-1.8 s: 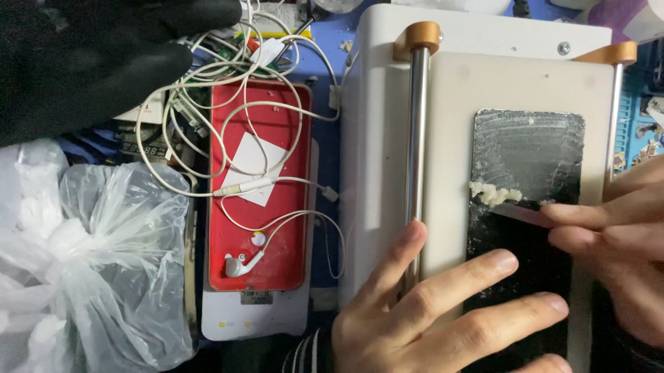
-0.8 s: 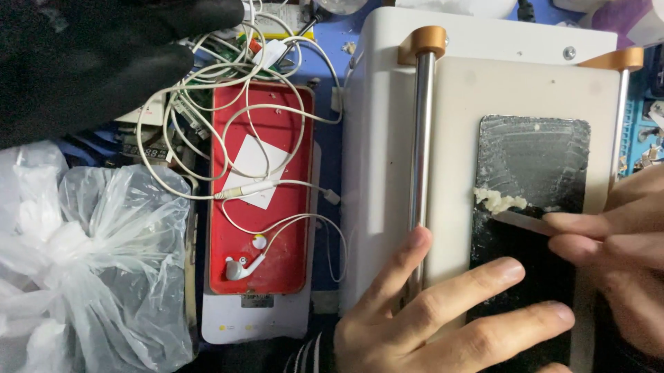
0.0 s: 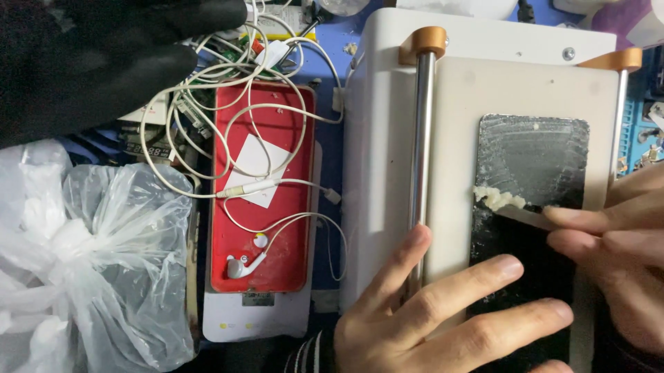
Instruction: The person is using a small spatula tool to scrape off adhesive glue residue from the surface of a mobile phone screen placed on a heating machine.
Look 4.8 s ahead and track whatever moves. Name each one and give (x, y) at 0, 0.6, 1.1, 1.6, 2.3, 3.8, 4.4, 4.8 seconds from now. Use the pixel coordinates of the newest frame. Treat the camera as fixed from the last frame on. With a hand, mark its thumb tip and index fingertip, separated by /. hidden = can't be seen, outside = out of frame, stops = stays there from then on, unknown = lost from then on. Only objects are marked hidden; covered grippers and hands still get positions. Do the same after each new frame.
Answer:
small flat metal spatula: (528, 217) (526, 214) (537, 216) (546, 217) (522, 220) (512, 228) (516, 220) (529, 222)
left hand: (561, 346)/(562, 304) (566, 349)/(561, 299) (559, 344)/(567, 311) (559, 348)/(562, 309) (554, 342)/(554, 304) (560, 355)/(563, 317) (561, 353)/(559, 304) (556, 348)/(559, 309)
right hand: (564, 244)/(596, 237) (565, 242)/(592, 239) (579, 254)/(603, 236) (576, 262)/(580, 252) (578, 251)/(591, 237) (559, 253)/(587, 253) (565, 246)/(575, 243) (578, 254)/(584, 247)

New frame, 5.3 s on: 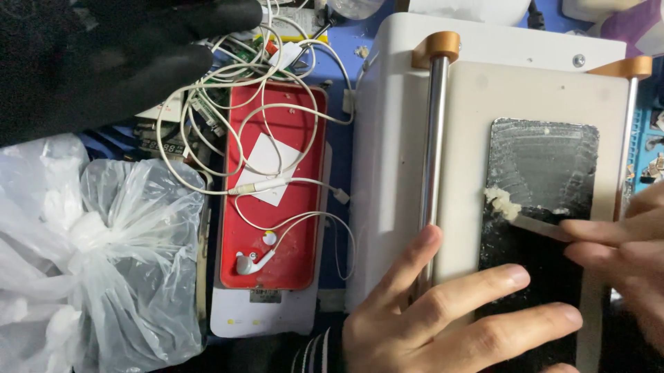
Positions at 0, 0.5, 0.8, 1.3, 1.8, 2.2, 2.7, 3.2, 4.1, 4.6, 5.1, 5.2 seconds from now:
small flat metal spatula: (544, 228) (548, 227) (545, 226) (552, 224) (516, 225) (553, 229) (540, 216) (542, 223) (521, 217) (523, 224) (525, 231) (518, 213)
left hand: (560, 343)/(572, 314) (553, 337)/(568, 319) (560, 346)/(573, 317) (561, 350)/(565, 319) (560, 347)/(561, 304) (530, 319)/(568, 318) (554, 341)/(565, 315) (533, 314)/(571, 314) (547, 337)/(565, 316) (557, 336)/(578, 314) (549, 335)/(573, 313) (556, 339)/(564, 309)
right hand: (578, 276)/(572, 258) (569, 297)/(575, 262) (583, 283)/(573, 258) (579, 301)/(582, 251) (561, 248)/(550, 247) (574, 285)/(578, 259) (570, 251)/(586, 228) (574, 256)/(586, 252) (556, 236)/(580, 231) unknown

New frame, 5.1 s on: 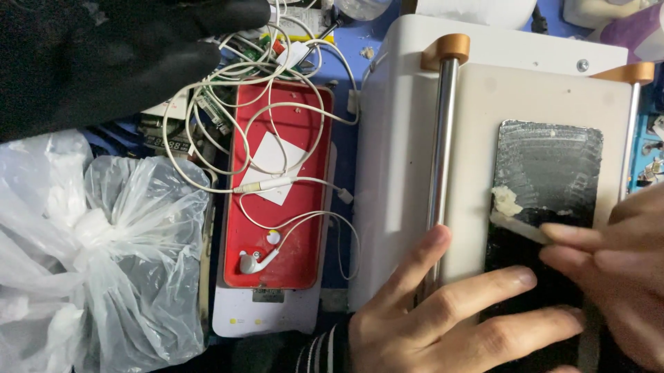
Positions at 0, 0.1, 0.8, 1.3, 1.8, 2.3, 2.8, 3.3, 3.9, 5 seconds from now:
small flat metal spatula: (525, 229) (518, 212) (534, 219) (528, 217) (520, 199) (530, 210) (571, 226) (635, 239) (568, 223) (556, 228)
left hand: (552, 333)/(576, 311) (559, 338)/(566, 308) (530, 318)/(564, 309) (541, 325)/(567, 310) (561, 346)/(567, 301) (557, 339)/(563, 307) (544, 330)/(567, 316) (558, 337)/(576, 316) (569, 333)/(580, 319) (531, 305)/(555, 294)
right hand: (537, 274)/(550, 267) (543, 240)/(566, 234) (546, 267)/(554, 256) (550, 250)/(571, 235) (544, 250)/(577, 253) (542, 268)/(563, 245) (590, 257)/(600, 247) (652, 232)/(630, 242) (632, 246)/(615, 223) (609, 257)/(594, 235)

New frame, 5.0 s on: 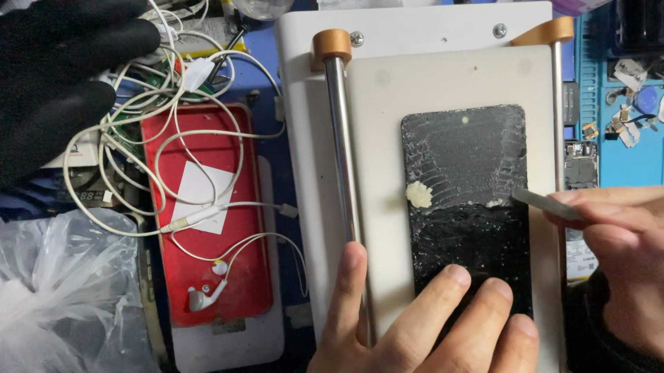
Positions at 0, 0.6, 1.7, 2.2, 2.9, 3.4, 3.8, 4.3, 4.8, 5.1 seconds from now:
small flat metal spatula: (548, 205) (548, 211) (553, 209) (546, 209) (561, 210) (566, 211) (557, 204) (565, 209) (563, 208) (558, 206)
left hand: (506, 312)/(526, 302) (516, 317)/(525, 295) (514, 317)/(527, 305) (530, 326)/(535, 298) (536, 328)/(538, 296) (535, 327)/(535, 295) (538, 333)/(542, 306) (535, 330)/(534, 303) (531, 328)/(536, 309) (534, 335)/(544, 316)
right hand: (610, 232)/(591, 208) (628, 234)/(596, 222) (574, 248)/(576, 215) (599, 242)/(590, 217) (600, 248)/(597, 222) (583, 265)/(600, 231) (605, 226)/(588, 214) (594, 243)/(587, 232) (627, 227)/(591, 225) (629, 214)/(595, 208)

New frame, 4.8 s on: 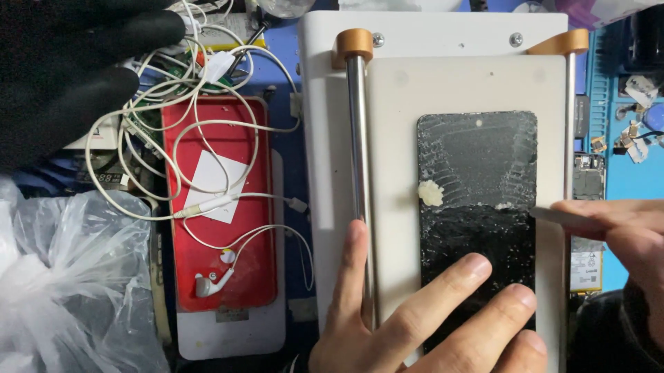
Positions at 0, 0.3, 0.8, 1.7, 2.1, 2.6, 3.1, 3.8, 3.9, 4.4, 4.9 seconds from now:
small flat metal spatula: (565, 218) (560, 215) (560, 214) (545, 208) (560, 216) (542, 212) (541, 207) (543, 200) (540, 203) (552, 207) (540, 197)
left hand: (530, 326)/(536, 307) (533, 333)/(543, 313) (538, 329)/(548, 316) (537, 326)/(544, 317) (532, 325)/(539, 312) (534, 335)/(538, 319) (534, 326)/(540, 318) (541, 324)/(551, 318) (534, 328)/(540, 315) (531, 319)/(532, 299) (538, 321)/(543, 307)
right hand: (628, 237)/(592, 235) (630, 225)/(596, 219) (618, 224)/(579, 216) (577, 262)/(578, 229) (611, 235)/(588, 230) (601, 220)/(559, 215) (601, 218)/(551, 221) (533, 271)/(522, 242) (605, 214)/(566, 212) (607, 235)/(594, 225) (596, 229)/(582, 233)

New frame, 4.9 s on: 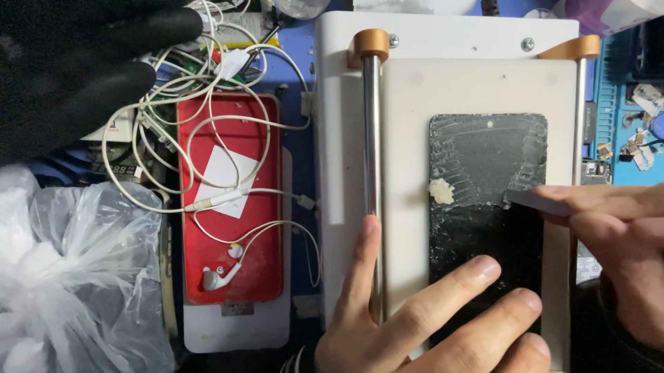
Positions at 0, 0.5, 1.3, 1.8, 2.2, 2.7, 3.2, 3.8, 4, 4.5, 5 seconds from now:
small flat metal spatula: (539, 202) (543, 204) (537, 207) (534, 208) (559, 206) (553, 208) (533, 208) (555, 205) (541, 206) (535, 191) (538, 199)
left hand: (539, 321)/(545, 307) (539, 324)/(541, 309) (540, 323)/(546, 318) (545, 326)/(547, 320) (537, 321)/(548, 314) (539, 322)/(549, 316) (540, 323)/(548, 318) (539, 323)/(550, 321) (541, 323)/(549, 326) (545, 327)/(548, 320) (547, 328)/(548, 314)
right hand: (594, 234)/(580, 238) (617, 224)/(581, 226) (586, 248)/(572, 225) (578, 267)/(576, 227) (593, 240)/(572, 224) (587, 259)/(584, 230) (582, 245)/(582, 229) (557, 265)/(573, 227) (597, 241)/(586, 218) (587, 212)/(559, 202) (575, 264)/(582, 227)

